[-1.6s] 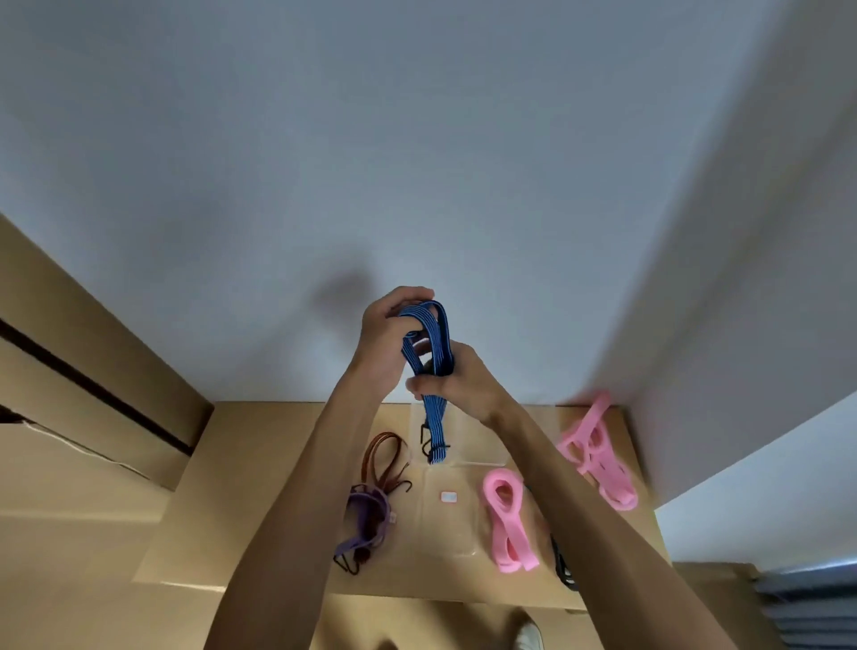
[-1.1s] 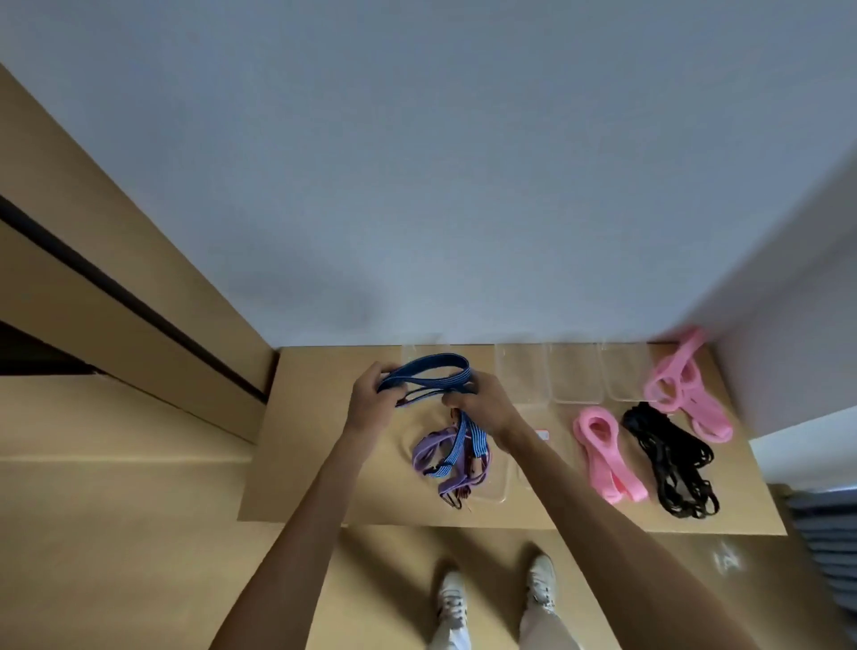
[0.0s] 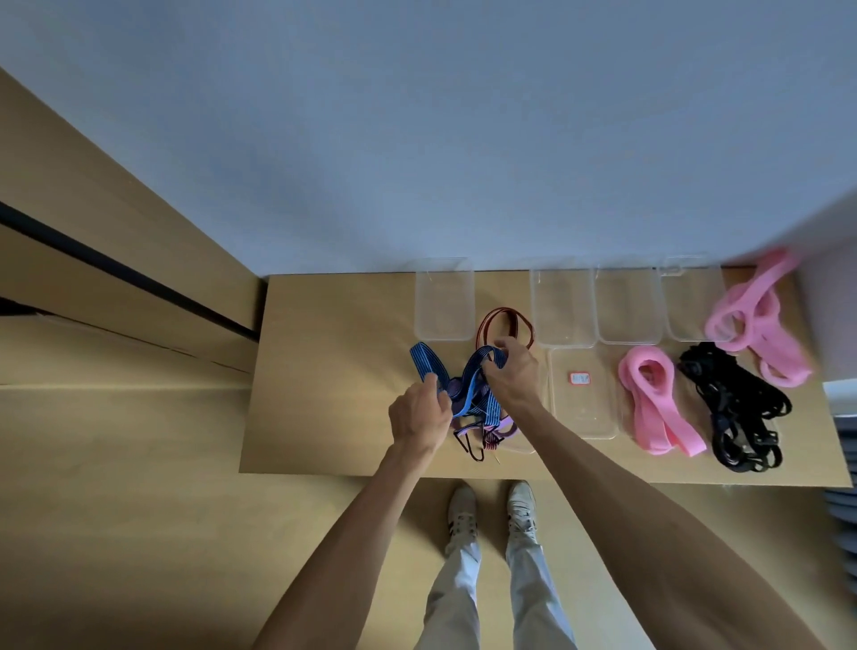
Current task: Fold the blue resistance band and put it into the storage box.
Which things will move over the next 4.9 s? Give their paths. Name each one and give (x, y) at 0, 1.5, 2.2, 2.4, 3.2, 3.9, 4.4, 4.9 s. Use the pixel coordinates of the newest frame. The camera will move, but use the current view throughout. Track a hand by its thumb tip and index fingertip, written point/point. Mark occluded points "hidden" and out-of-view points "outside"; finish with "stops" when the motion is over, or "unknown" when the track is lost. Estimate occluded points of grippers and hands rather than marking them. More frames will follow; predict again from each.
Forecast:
blue striped resistance band: (466, 382) (436, 385) stops
pink figure-eight band: (750, 302) (750, 302) (757, 302) (753, 304) (827, 213) (686, 281) (666, 341) (612, 446)
left hand: (442, 389)/(433, 384) (791, 301)/(784, 288) (792, 281)/(808, 290) (789, 279)/(788, 286) outside (671, 276)/(704, 270) (691, 342)/(702, 334) (597, 401)/(594, 418)
right hand: (489, 360)/(496, 342) (842, 335)/(836, 315) (790, 289)/(786, 290) (795, 294)/(793, 285) outside/(851, 233) (762, 287)/(746, 304) (713, 320)/(716, 322) (661, 468)/(633, 436)

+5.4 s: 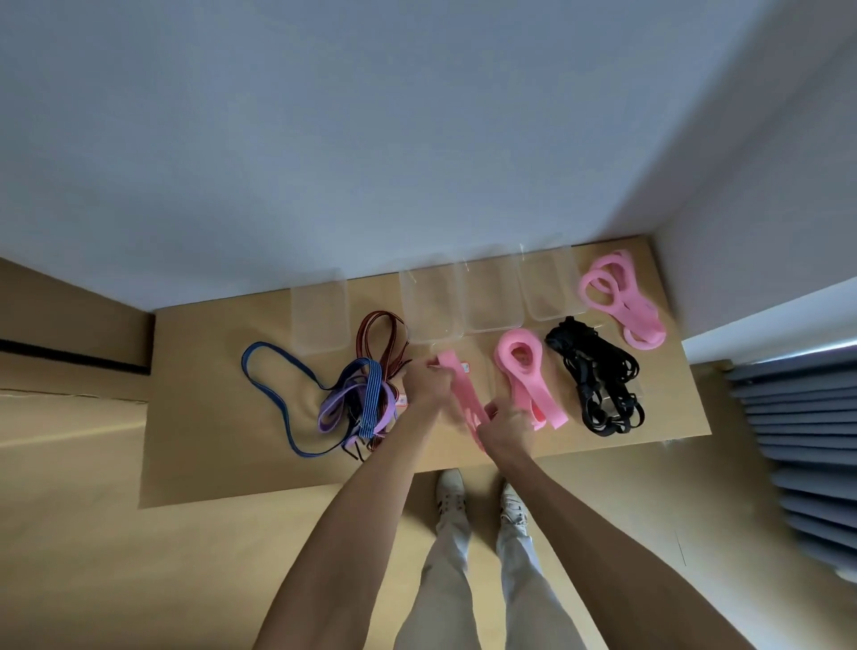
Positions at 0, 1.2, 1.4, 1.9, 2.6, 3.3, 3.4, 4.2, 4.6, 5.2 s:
pink figure-eight band: (621, 298) (621, 298) (621, 298) (648, 273) (657, 282) (458, 387) stops
left hand: (444, 382)/(448, 375) (591, 297)/(599, 279) (606, 301)/(613, 289) (634, 285)/(644, 251) (638, 292)/(647, 295) (449, 396)/(449, 403) (441, 388)/(440, 393) (603, 319)/(610, 310) (634, 276)/(619, 272) (636, 283)/(624, 265)
right hand: (489, 427)/(483, 421) (642, 326)/(639, 309) (648, 327)/(644, 324) (672, 265)/(658, 261) (708, 210)/(699, 185) (477, 354)/(468, 342) (481, 354)/(470, 344) (666, 329)/(665, 299) (677, 316)/(676, 297) (675, 303)/(674, 284)

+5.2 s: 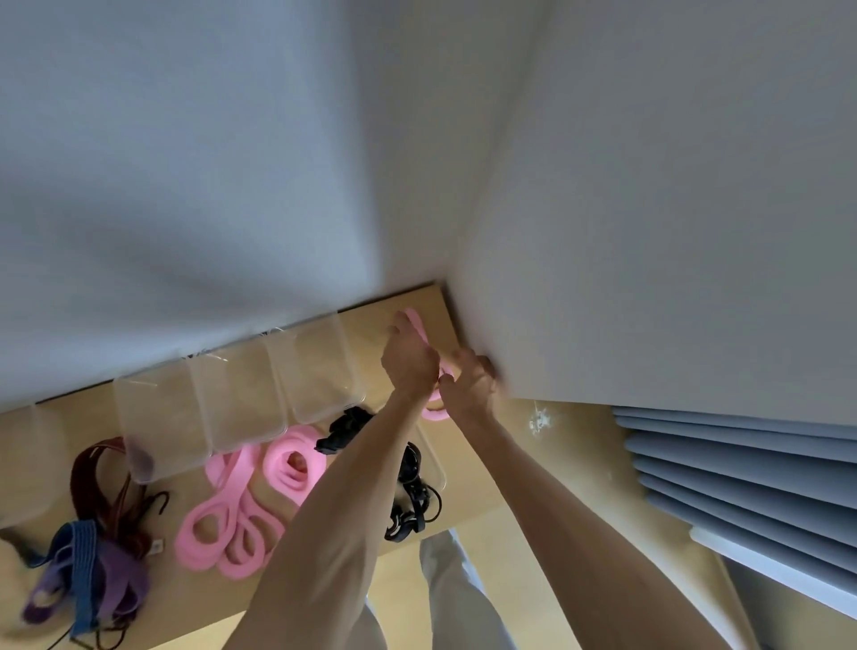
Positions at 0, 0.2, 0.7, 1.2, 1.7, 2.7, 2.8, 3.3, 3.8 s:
blue striped resistance band: (74, 566) (74, 566) (74, 566) (74, 566) (74, 566) (74, 566) (74, 566) (77, 544) (88, 534)
pink figure-eight band: (434, 369) (432, 370) (293, 382) outside (169, 642) (209, 537) stops
left hand: (418, 351)/(407, 329) (426, 348)/(429, 335) (302, 407)/(295, 371) outside (103, 631)/(96, 616) (125, 535)/(128, 554) (85, 548)/(106, 545) outside outside
right hand: (452, 379)/(455, 350) (454, 368)/(457, 346) (303, 407)/(298, 347) outside/(30, 645) outside/(190, 641) (221, 564)/(225, 530) (191, 563)/(198, 530) (34, 632)/(32, 606) (26, 629)/(28, 620)

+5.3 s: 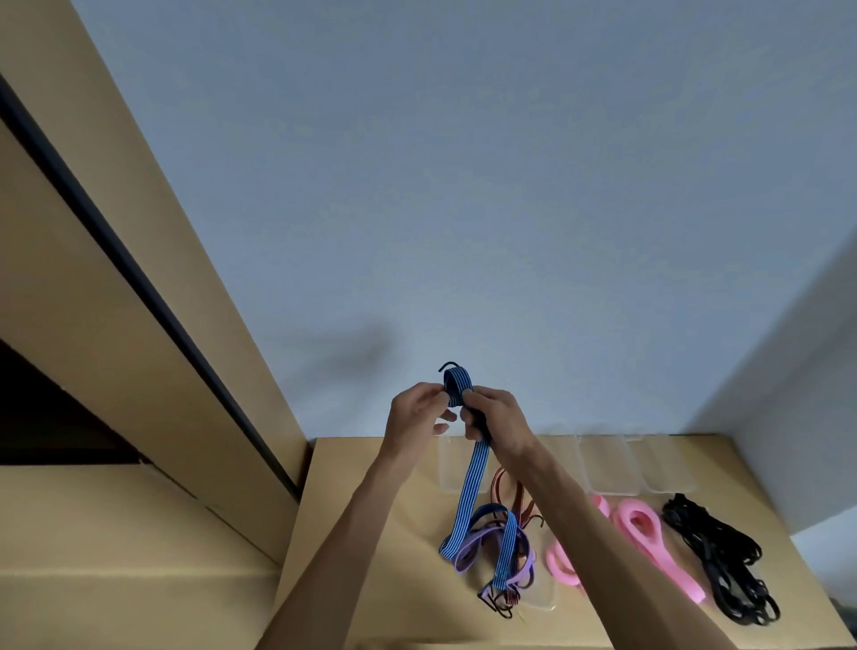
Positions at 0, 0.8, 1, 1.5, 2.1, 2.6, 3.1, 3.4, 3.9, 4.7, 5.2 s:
blue striped resistance band: (471, 462) (451, 447) (456, 458) (464, 458) (451, 444) (452, 392) (468, 402) (470, 401) (476, 389) (478, 401) (483, 437)
left hand: (446, 398)/(452, 396) (452, 370)/(454, 362) (436, 371)/(443, 378) (430, 363)/(432, 363) (438, 365)/(443, 365) (428, 301)/(435, 299) (433, 304)/(437, 302) (437, 321)/(442, 313) (423, 315)/(436, 322) (432, 341)/(449, 352) (422, 360)/(425, 369)
right hand: (465, 398)/(466, 412) (460, 381)/(457, 352) (448, 382)/(450, 363) (456, 375)/(464, 358) (460, 371)/(467, 350) (453, 290)/(458, 279) (457, 309)/(461, 295) (458, 316)/(455, 310) (455, 315)/(453, 307) (452, 375)/(446, 379) (451, 364)/(456, 358)

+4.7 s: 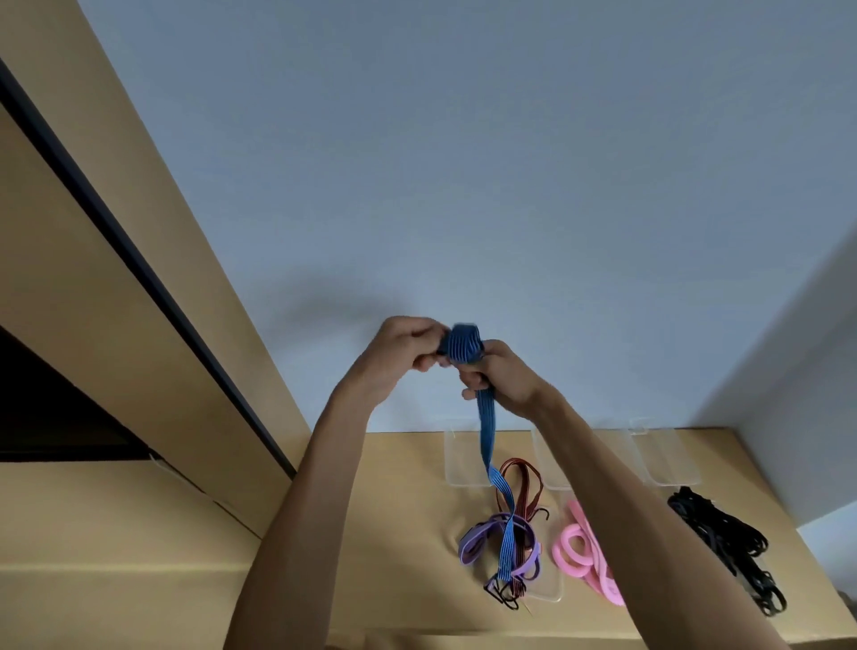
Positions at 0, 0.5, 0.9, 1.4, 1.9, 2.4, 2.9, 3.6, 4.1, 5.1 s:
blue striped resistance band: (482, 395) (488, 431) (448, 363) (455, 337) (457, 359) (472, 353) (457, 294) (452, 307) (454, 347) (455, 302)
left hand: (437, 336)/(454, 346) (427, 355)/(429, 364) (403, 308)/(409, 317) (430, 300)/(443, 309) (434, 337)/(445, 348) (417, 311)/(416, 322) (427, 282)/(432, 297) (433, 292)/(446, 298) (428, 327)/(433, 338) (430, 299)/(431, 307)
right hand: (456, 369)/(451, 374) (455, 359)/(460, 353) (436, 330)/(435, 341) (452, 329)/(446, 318) (474, 352)/(466, 355) (453, 322)/(440, 318) (463, 304)/(471, 295) (459, 333)/(435, 332) (468, 336)/(472, 333) (467, 290)/(462, 300)

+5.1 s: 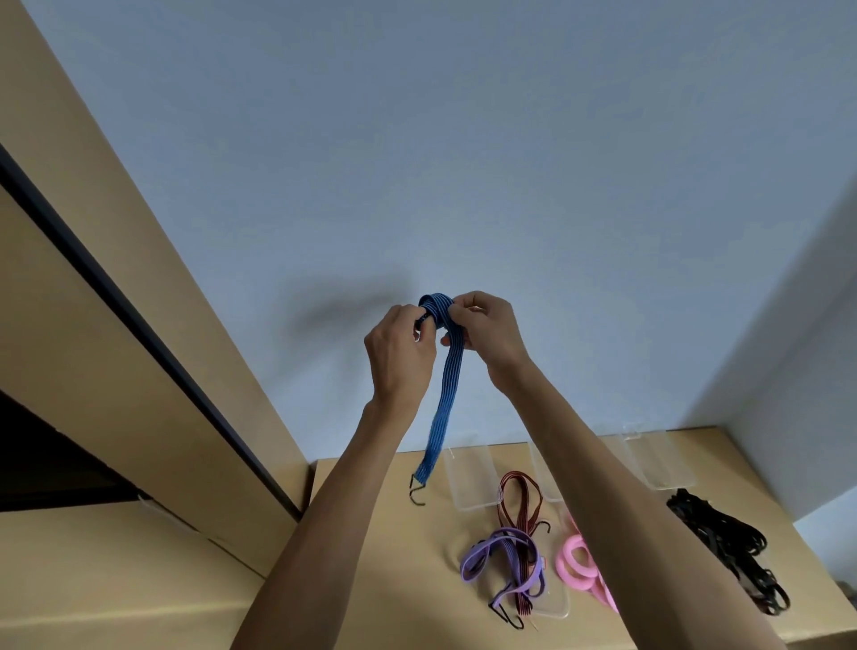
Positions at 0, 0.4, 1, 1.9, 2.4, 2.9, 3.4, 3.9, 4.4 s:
blue striped resistance band: (443, 322) (461, 293) (450, 377) (448, 317) (438, 303) (465, 355) (466, 389) (451, 347) (453, 322)
left hand: (418, 320)/(419, 328) (441, 292)/(446, 295) (430, 365)/(436, 367) (427, 321)/(425, 323) (416, 306)/(420, 311) (444, 345)/(454, 350) (451, 375)/(459, 379) (426, 354)/(431, 360) (433, 330)/(436, 331)
right hand: (454, 309)/(450, 319) (451, 347)/(457, 357) (475, 374)/(472, 376) (449, 336)/(457, 339) (439, 356)/(458, 367) (480, 350)/(460, 347) (466, 342)/(490, 324) (475, 337)/(470, 344) (463, 338)/(461, 316)

